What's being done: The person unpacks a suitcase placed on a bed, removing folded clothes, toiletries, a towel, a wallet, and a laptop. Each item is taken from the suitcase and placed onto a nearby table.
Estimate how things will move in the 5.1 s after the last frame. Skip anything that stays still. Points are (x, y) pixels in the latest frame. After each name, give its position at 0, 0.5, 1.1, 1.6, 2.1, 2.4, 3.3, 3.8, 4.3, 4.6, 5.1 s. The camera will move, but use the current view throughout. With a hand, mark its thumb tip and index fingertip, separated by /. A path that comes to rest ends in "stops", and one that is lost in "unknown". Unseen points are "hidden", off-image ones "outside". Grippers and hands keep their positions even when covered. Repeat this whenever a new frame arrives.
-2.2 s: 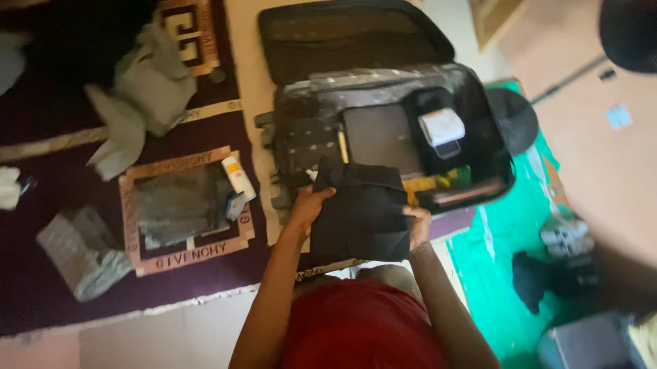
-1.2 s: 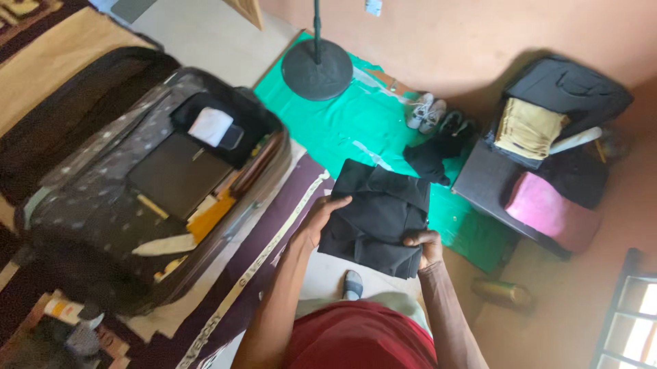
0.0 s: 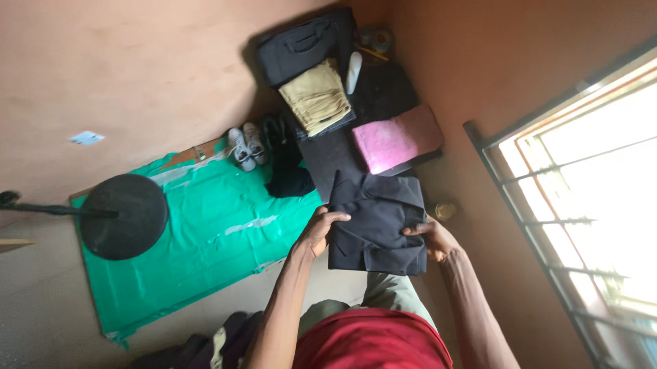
folded black garment: (377, 223) (412, 120) (392, 87) (380, 86) stops
left hand: (348, 215)/(343, 209) (395, 128)/(392, 126) (383, 105)/(368, 104) (393, 143)/(389, 139) (338, 206)/(330, 198) (252, 340)/(242, 322) outside outside outside outside outside
right hand: (406, 231)/(397, 209) (430, 128)/(428, 119) (411, 91)/(415, 74) (396, 145)/(397, 131) (351, 204)/(338, 192) (269, 323)/(247, 318) outside outside outside outside outside

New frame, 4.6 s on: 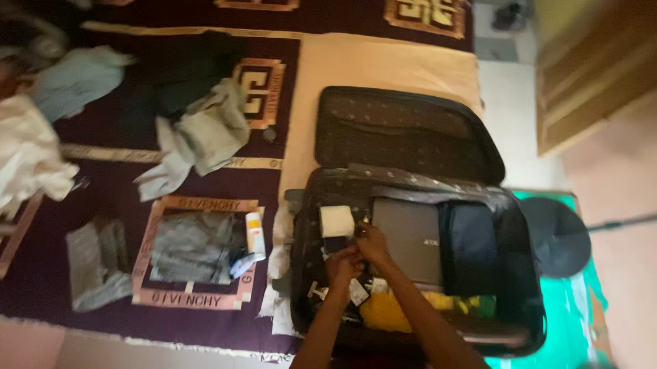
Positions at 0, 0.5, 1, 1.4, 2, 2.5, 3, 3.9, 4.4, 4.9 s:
folded black trousers: (472, 249) (472, 249) (429, 229) (420, 231) (441, 239) (440, 275) outside outside outside outside
left hand: (350, 253)/(356, 249) (417, 237)/(406, 236) (415, 226)/(409, 228) (412, 243)/(403, 238) (408, 237)/(407, 235) (457, 260)/(490, 272) outside outside outside outside
right hand: (356, 237)/(357, 227) (449, 269)/(452, 264) (449, 274)/(456, 261) (428, 256)/(441, 258) (435, 261)/(450, 243) (486, 312)/(501, 305) outside outside outside outside

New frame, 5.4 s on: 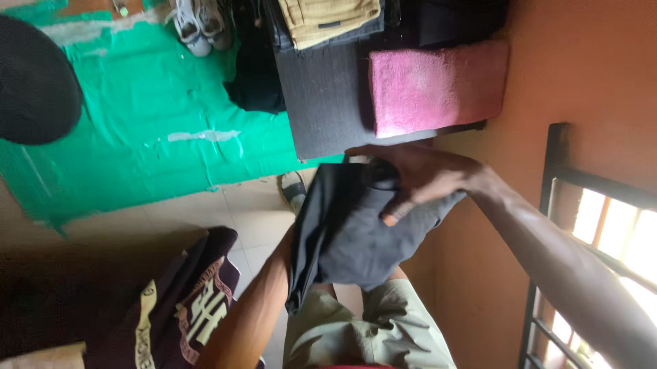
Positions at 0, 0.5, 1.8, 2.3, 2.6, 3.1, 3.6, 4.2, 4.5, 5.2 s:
folded black trousers: (364, 223) (414, 39) (278, 23) outside outside outside outside hidden hidden hidden
left hand: (329, 191)/(342, 187) (313, 146)/(325, 144) (275, 120)/(272, 108) (263, 53)/(256, 11) (291, 36)/(283, 23) (293, 126)/(276, 109) (119, 309)/(110, 283) outside outside outside
right hand: (390, 223)/(354, 157) (398, 128)/(389, 105) (350, 112)/(345, 113) (371, 58)/(366, 57) (367, 18)/(363, 25) (342, 107)/(342, 107) (100, 355)/(97, 329) outside outside outside

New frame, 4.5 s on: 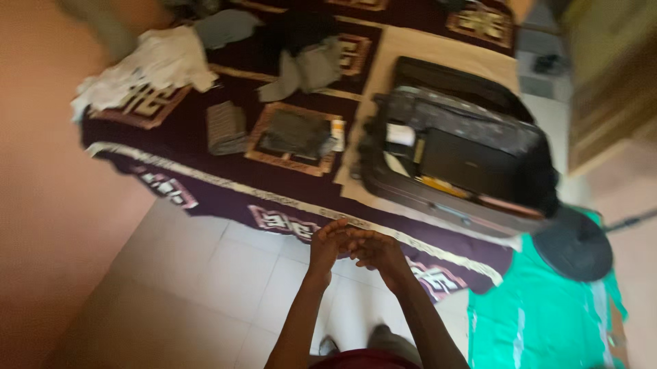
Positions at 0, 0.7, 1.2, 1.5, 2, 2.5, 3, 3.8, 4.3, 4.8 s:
grey checked folded garment: (227, 128) (227, 128) (210, 128) (203, 122) (207, 118) (273, 81) (252, 110) (227, 106) (232, 98) (302, 105)
left hand: (346, 234)/(346, 225) (251, 183)/(253, 179) (205, 151)/(201, 154) (192, 123)/(204, 136) (199, 134)/(207, 139) (258, 113)/(261, 115) (214, 96)/(229, 107) (219, 136)/(216, 132) (216, 115)/(221, 124) (283, 104)/(286, 112)
right hand: (362, 242)/(353, 238) (271, 164)/(266, 168) (231, 142)/(232, 147) (211, 136)/(218, 142) (205, 135)/(211, 134) (290, 107)/(283, 109) (275, 143)/(277, 148) (222, 109)/(240, 96) (208, 123)/(229, 113) (313, 137)/(324, 130)

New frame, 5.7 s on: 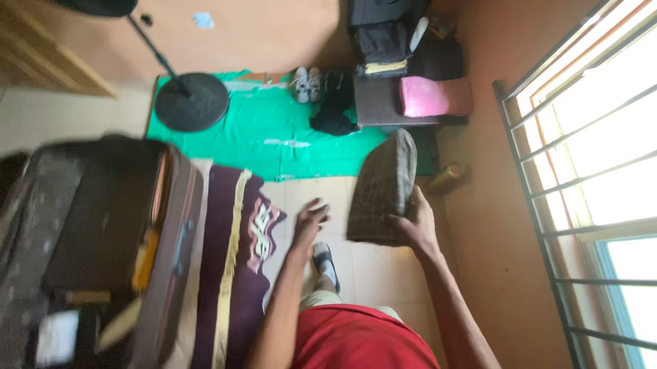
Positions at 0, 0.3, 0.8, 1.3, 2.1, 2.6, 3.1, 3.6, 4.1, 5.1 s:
grey checked folded garment: (382, 190) (338, 125) (357, 66) (381, 68) (389, 32) (382, 36) (377, 41) (384, 41) stops
brown leather pouch: (161, 187) (161, 187) (161, 187) (161, 187) (161, 187) (161, 187) (161, 187) (161, 187) (161, 187) (186, 188)
left hand: (328, 207)/(321, 199) (316, 158)/(337, 157) (336, 65)/(355, 70) (349, 67)/(363, 76) (375, 56)/(370, 54) (365, 82)/(361, 80) (362, 88)/(358, 89) (349, 73)/(344, 75) (309, 109)/(300, 109) (209, 244)/(202, 242)
right hand: (384, 217)/(395, 188) (332, 173)/(329, 155) (379, 104)/(375, 106) (398, 85)/(398, 86) (395, 56)/(393, 56) (384, 53)/(389, 51) (367, 55)/(377, 47) (362, 87)/(361, 85) (315, 100)/(309, 107) (204, 177)/(189, 178)

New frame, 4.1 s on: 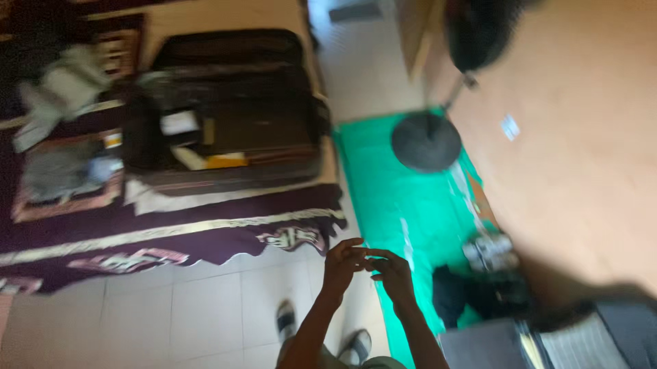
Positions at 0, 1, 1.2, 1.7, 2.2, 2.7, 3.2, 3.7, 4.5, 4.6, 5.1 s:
brown leather pouch: (282, 157) (253, 143) (258, 149) (203, 92) (233, 170) (319, 317) outside outside outside outside (571, 348)
left hand: (361, 251)/(362, 240) (184, 170)/(190, 163) (185, 154)/(190, 147) (206, 114)/(213, 104) (245, 141)/(273, 133) (337, 264)/(356, 261) outside outside (480, 351)/(478, 351) (486, 349)/(485, 351) (462, 346)/(462, 347)
right hand: (375, 258)/(368, 251) (273, 151)/(271, 138) (281, 153)/(278, 149) (234, 87)/(234, 82) (254, 176)/(281, 148) (323, 338)/(332, 334) outside outside outside outside (565, 362)/(568, 357)

